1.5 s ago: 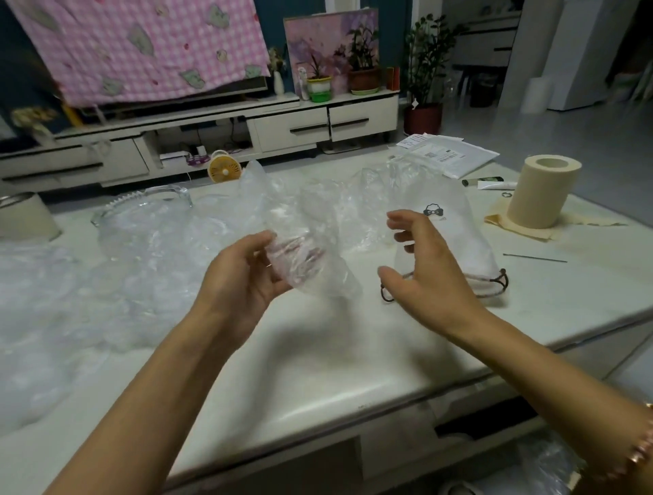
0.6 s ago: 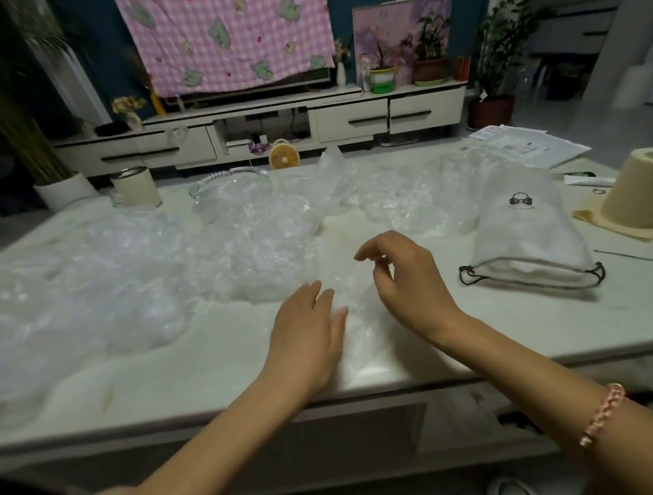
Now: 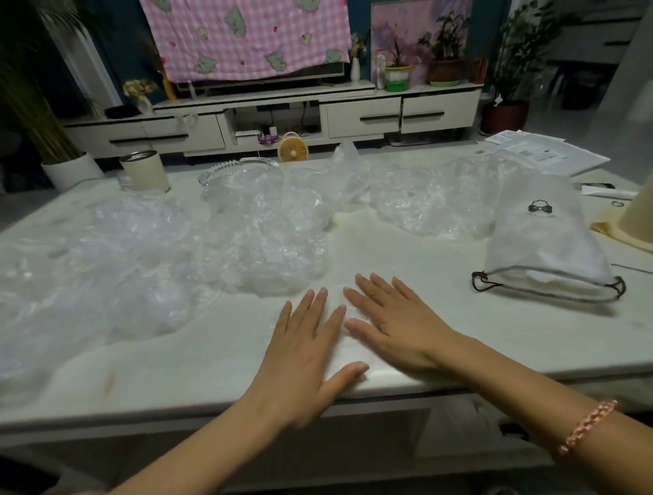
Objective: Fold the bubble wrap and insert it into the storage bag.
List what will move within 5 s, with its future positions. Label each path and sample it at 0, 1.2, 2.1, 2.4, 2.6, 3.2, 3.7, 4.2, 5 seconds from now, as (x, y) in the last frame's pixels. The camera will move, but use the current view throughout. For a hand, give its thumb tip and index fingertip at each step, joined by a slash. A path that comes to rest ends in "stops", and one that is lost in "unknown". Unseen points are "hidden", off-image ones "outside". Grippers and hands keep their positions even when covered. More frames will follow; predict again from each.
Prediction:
clear plastic wrap: (345, 332) (332, 324) (403, 389) (404, 364) (402, 372) (367, 335) (377, 313) (407, 303) (457, 323)
left hand: (369, 360)/(348, 295) (292, 302)/(282, 303) (345, 278)/(333, 281) (385, 301)/(382, 316) (386, 313)/(390, 317) (364, 305)/(379, 310) (370, 304)/(376, 305) (390, 305)/(393, 295) (446, 302)/(467, 314)
right hand: (346, 319)/(340, 281) (365, 290)/(390, 318) (360, 340)/(371, 342) (377, 310)/(375, 310) (385, 317)/(374, 304) (411, 345)/(375, 283) (381, 318)/(389, 341) (401, 317)/(396, 286) (461, 330)/(447, 311)

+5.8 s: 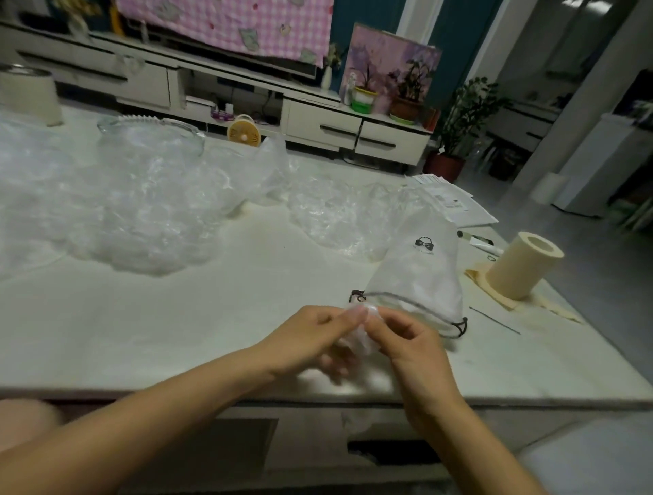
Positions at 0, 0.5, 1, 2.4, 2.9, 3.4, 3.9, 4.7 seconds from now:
clear plastic wrap: (363, 329) (418, 316) (418, 297) hidden hidden hidden hidden hidden
clear plastic wrap: hidden hidden hidden (249, 302) (254, 301) (253, 331) (269, 308) (283, 300)
white drawstring storage bag: (416, 272) (424, 270) (423, 264) (445, 276) stops
left hand: (367, 308)/(373, 338) (395, 305)/(389, 301) (398, 308)/(406, 295) (199, 284)/(216, 306) (245, 328)/(231, 264) (248, 289)/(249, 257) (268, 305)/(258, 285) (236, 319)/(232, 315)
right hand: (360, 313)/(350, 313) (423, 322)/(430, 317) (425, 298)/(431, 292) (299, 281)/(284, 273) (245, 341)/(276, 289) (248, 295)/(236, 272) (278, 266)/(275, 253) (318, 308)/(319, 321)

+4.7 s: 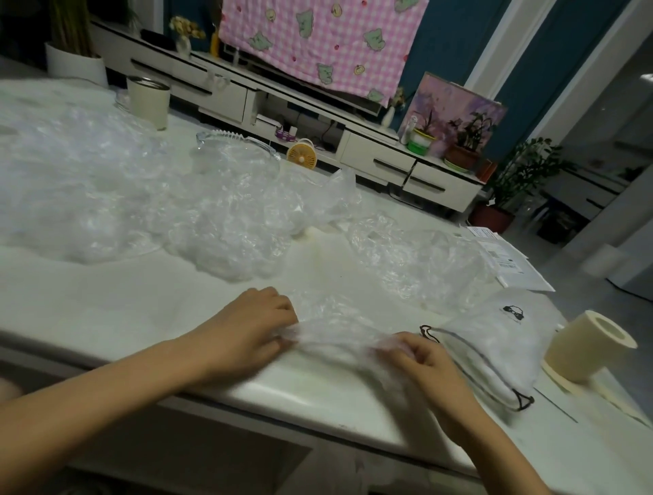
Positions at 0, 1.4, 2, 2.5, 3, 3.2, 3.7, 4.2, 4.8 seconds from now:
clear plastic wrap: (342, 332) (325, 320) (356, 329) (351, 376) (351, 338) (344, 351) (319, 347) (308, 310) (350, 299)
left hand: (298, 341)/(290, 335) (330, 286)/(296, 303) (354, 279)/(324, 286) (344, 260)/(330, 258) (353, 285)/(355, 285) (349, 285)/(357, 278) (344, 304)/(357, 314) (332, 282)/(332, 295) (362, 322)/(356, 294)
right hand: (374, 347)/(373, 361) (345, 317)/(336, 302) (424, 303)/(412, 301) (340, 321)/(347, 329) (361, 301)/(362, 297) (354, 307)/(349, 283) (369, 314)/(350, 291) (328, 312)/(318, 308) (349, 306)/(348, 325)

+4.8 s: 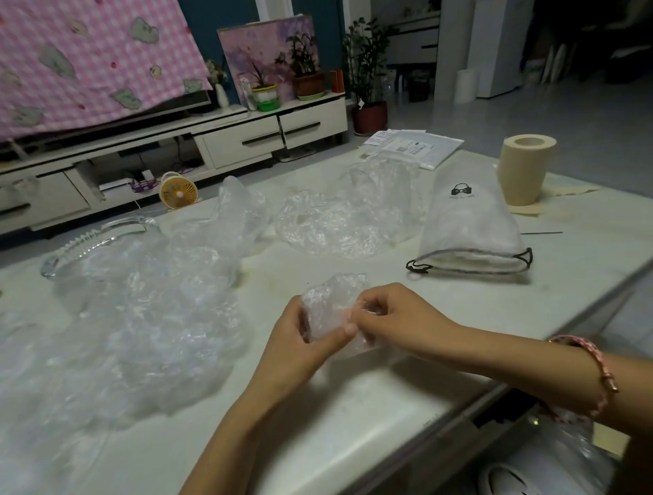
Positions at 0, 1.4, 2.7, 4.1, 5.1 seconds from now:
clear plastic wrap: (335, 306) (365, 336) (400, 302) hidden hidden
white drawstring storage bag: (468, 219) (468, 219) (468, 219) (443, 212) (464, 214)
left hand: (364, 320)/(335, 296) (344, 317)/(349, 326) (400, 298)/(402, 312) (439, 275)/(461, 270) (331, 239)/(309, 222)
right hand: (340, 312)/(354, 332) (363, 344)/(358, 327) (398, 303)/(401, 304) (474, 257)/(467, 227) (384, 126)/(371, 113)

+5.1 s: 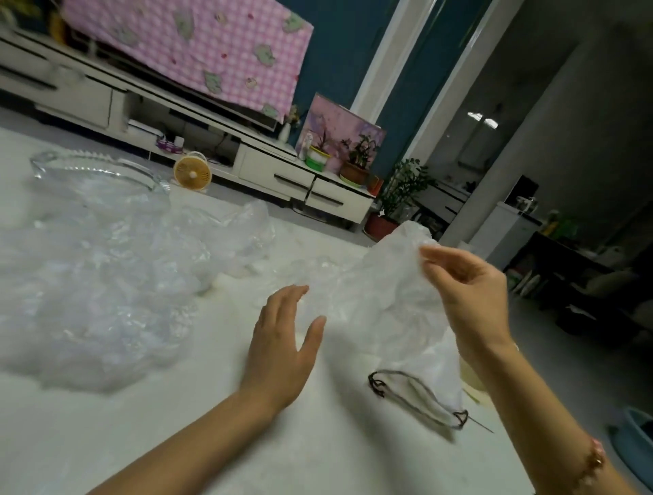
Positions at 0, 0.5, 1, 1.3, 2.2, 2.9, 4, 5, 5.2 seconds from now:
clear plastic wrap: (393, 296) (342, 364) (263, 446) (283, 476) outside (275, 491) (302, 428) outside outside
left hand: (325, 316)/(311, 286) (286, 331)/(289, 324) (168, 383)/(215, 415) (285, 394)/(301, 362) (284, 479)/(284, 381) outside/(285, 493) (255, 367)/(225, 384) (323, 397)/(312, 403) (308, 408)/(321, 400)
right hand: (422, 259)/(419, 243) (401, 344)/(416, 298) outside (326, 418)/(307, 408) (269, 435)/(286, 375) outside (377, 427)/(361, 409) (335, 415)/(334, 411) (349, 428)/(332, 402)

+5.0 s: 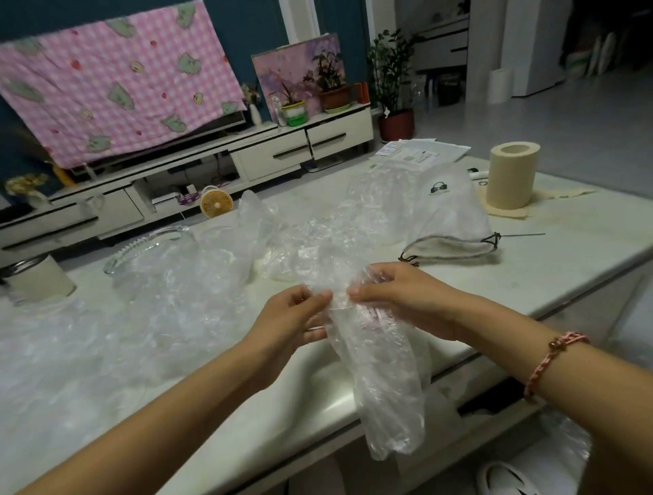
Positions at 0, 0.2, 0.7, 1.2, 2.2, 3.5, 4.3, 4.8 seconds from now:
clear plastic wrap: (375, 352) (385, 356) (347, 353) (330, 325) (355, 317) (371, 346) (404, 290) (440, 265)
left hand: (331, 291)/(332, 299) (329, 303)/(336, 294) (340, 310)/(352, 319) (334, 312)/(344, 318) (346, 314)/(347, 296) (362, 335)/(358, 332) (395, 252)/(430, 286) (444, 265)/(457, 269)
right hand: (344, 296)/(344, 294) (368, 299)/(341, 290) (388, 284)/(350, 261) (329, 352)/(339, 354) (348, 323)/(329, 309) (355, 338)/(364, 344) (395, 276)/(392, 284) (434, 265)/(434, 250)

